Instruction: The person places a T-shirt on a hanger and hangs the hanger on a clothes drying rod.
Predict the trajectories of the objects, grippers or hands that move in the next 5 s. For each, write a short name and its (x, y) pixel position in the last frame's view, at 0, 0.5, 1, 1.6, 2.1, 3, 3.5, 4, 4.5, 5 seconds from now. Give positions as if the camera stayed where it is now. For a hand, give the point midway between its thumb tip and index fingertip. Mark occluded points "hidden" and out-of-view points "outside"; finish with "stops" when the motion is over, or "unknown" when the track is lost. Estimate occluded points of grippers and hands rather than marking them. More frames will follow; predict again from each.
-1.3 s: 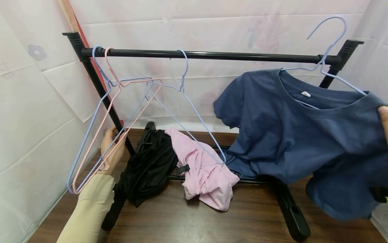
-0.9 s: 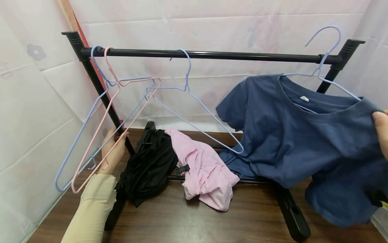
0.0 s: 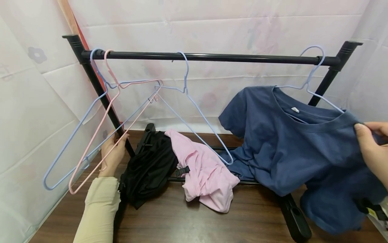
light blue hanger: (189, 113) (189, 113) (189, 113) (189, 113) (189, 113) (189, 113) (189, 113) (181, 115) (183, 111) (188, 111)
right hand: (356, 127) (349, 133) (352, 136) (356, 129) (334, 120) (233, 126) (195, 129) (169, 132) (165, 135) (172, 135)

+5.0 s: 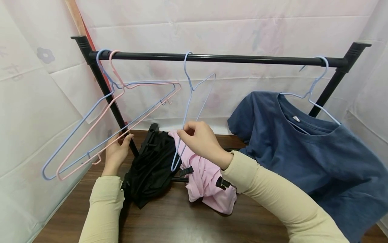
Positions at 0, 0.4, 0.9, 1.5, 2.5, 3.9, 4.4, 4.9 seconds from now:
light blue hanger: (192, 111) (192, 111) (194, 110) (199, 102) (206, 107) (222, 120) (228, 125) (229, 128)
right hand: (175, 135) (179, 135) (188, 133) (203, 126) (222, 132) (241, 138) (246, 141) (247, 144)

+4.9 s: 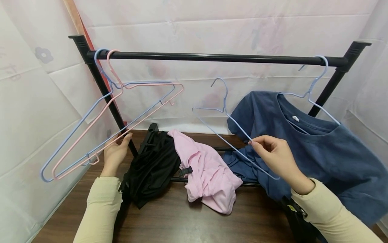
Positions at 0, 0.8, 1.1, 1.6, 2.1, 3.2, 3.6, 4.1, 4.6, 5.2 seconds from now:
light blue hanger: (228, 128) (233, 130) (234, 131) (234, 132) (235, 134) (234, 139) (233, 141) stops
left hand: (123, 134) (121, 138) (134, 138) (159, 138) (179, 144) (193, 150) (194, 152) (187, 148) (185, 148) (187, 152)
right hand: (246, 144) (252, 146) (254, 148) (254, 150) (255, 153) unknown

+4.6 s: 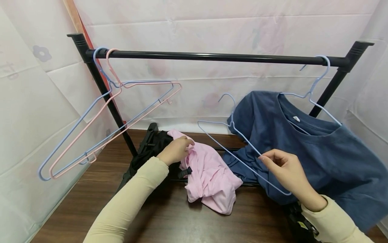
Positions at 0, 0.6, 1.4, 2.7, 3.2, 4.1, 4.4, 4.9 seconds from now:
light blue hanger: (235, 140) (236, 142) (239, 140) (234, 143) (232, 149) (234, 148) (235, 147) (237, 145)
left hand: (185, 148) (187, 152) (191, 136) (185, 135) (181, 133) (181, 130) (182, 129) (182, 127)
right hand: (256, 160) (256, 160) (261, 160) (261, 165) (260, 170) (261, 169) stops

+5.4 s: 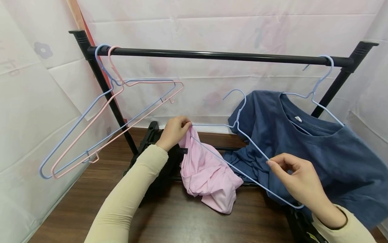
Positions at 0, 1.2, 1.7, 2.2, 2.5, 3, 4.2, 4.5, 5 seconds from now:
light blue hanger: (238, 142) (229, 136) (224, 135) (222, 134) (221, 132) (220, 131) stops
left hand: (186, 124) (190, 118) (191, 116) (196, 115) (196, 112) (198, 110) (201, 112) (196, 105) (200, 109)
right hand: (264, 165) (253, 158) (250, 156) (247, 154) (246, 153) (244, 152) (238, 149) stops

